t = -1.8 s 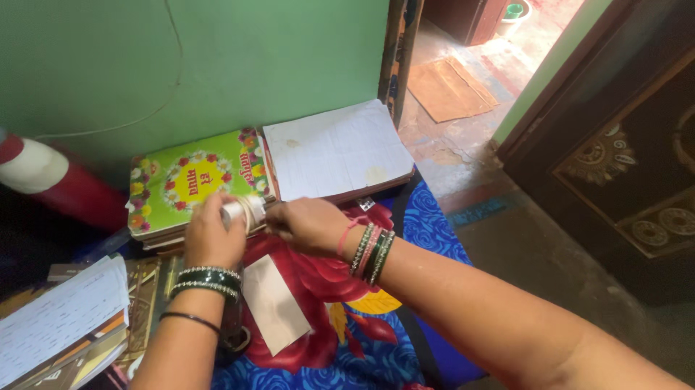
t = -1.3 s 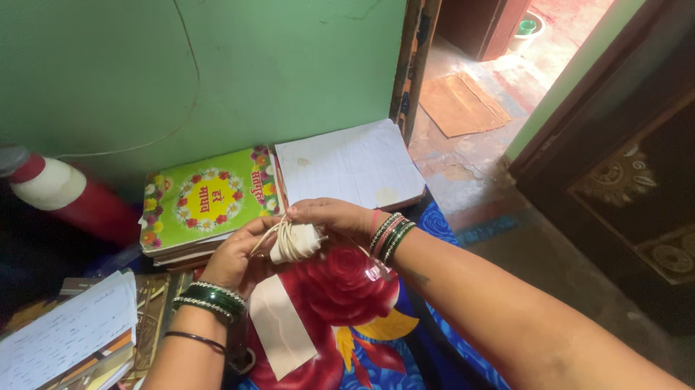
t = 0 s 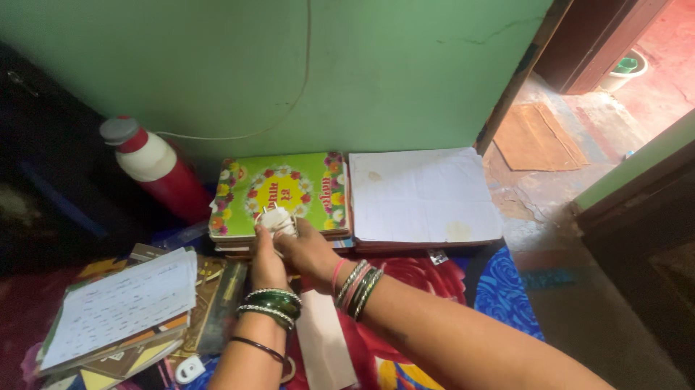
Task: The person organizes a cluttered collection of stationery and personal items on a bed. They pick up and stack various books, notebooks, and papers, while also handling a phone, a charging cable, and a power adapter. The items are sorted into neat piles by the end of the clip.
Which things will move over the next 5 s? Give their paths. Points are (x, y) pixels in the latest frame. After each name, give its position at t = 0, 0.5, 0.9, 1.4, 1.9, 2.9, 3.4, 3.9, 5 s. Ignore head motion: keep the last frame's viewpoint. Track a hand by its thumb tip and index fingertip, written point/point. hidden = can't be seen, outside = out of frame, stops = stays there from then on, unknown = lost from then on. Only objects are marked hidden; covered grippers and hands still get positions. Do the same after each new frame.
white charger with wrapped cable: (277, 222) (228, 173) (228, 167) hidden hidden (211, 185) stops
beige paper slip: (325, 340) (325, 340) (325, 340) (325, 340) (325, 340) (325, 340) (325, 344) (324, 343) (342, 227)
left hand: (255, 229)/(276, 225) (182, 192)/(154, 199) (195, 198)/(146, 184) (214, 201)/(164, 196) (215, 202)/(166, 193) (301, 315)/(271, 293) (257, 302)/(252, 307) (257, 310)/(253, 311) (320, 217)/(312, 208)
right hand: (275, 232)/(275, 227) (240, 181)/(242, 177) (233, 182)/(248, 165) (232, 178)/(239, 175) (221, 195)/(226, 167) (301, 318)/(286, 281) (314, 336)/(318, 279) (311, 339)/(322, 283) (352, 222)/(348, 217)

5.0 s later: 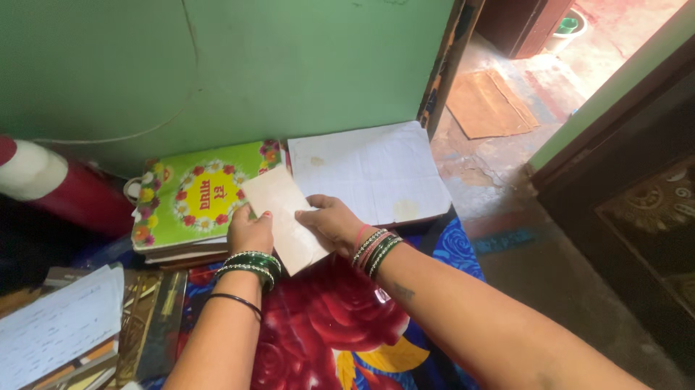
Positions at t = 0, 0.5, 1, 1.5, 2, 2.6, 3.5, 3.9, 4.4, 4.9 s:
beige paper slip: (285, 218) (311, 178) (321, 183) (324, 172) stops
notebook with handwritten white pages: (60, 327) (60, 327) (60, 327) (60, 327) (72, 314) (75, 311) (94, 304) (94, 255) (223, 190) (239, 194)
left hand: (268, 211)/(260, 203) (282, 217)/(255, 187) (273, 251)/(245, 222) (142, 297)/(110, 271) (100, 343)/(115, 326) (109, 328)/(114, 327) (67, 344)/(34, 348) (65, 285)/(51, 296) (180, 210)/(175, 203) (196, 214)/(188, 204)
right hand: (299, 212)/(297, 207) (315, 174)/(331, 155) (313, 212)/(316, 185) (201, 281)/(185, 247) (153, 330)/(132, 313) (138, 309)/(155, 292) (140, 290)/(153, 276) (160, 255)/(160, 233) (270, 197)/(272, 181) (280, 203)/(300, 183)

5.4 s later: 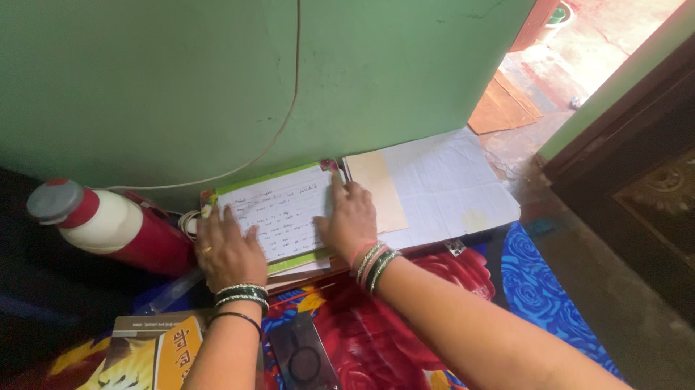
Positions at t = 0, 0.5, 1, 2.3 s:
left hand: (255, 231)/(229, 208) (285, 235)/(267, 207) (280, 237)/(261, 214) outside
right hand: (315, 219)/(332, 177) (299, 238)/(291, 205) (296, 239)/(289, 208) (217, 333)/(214, 305)

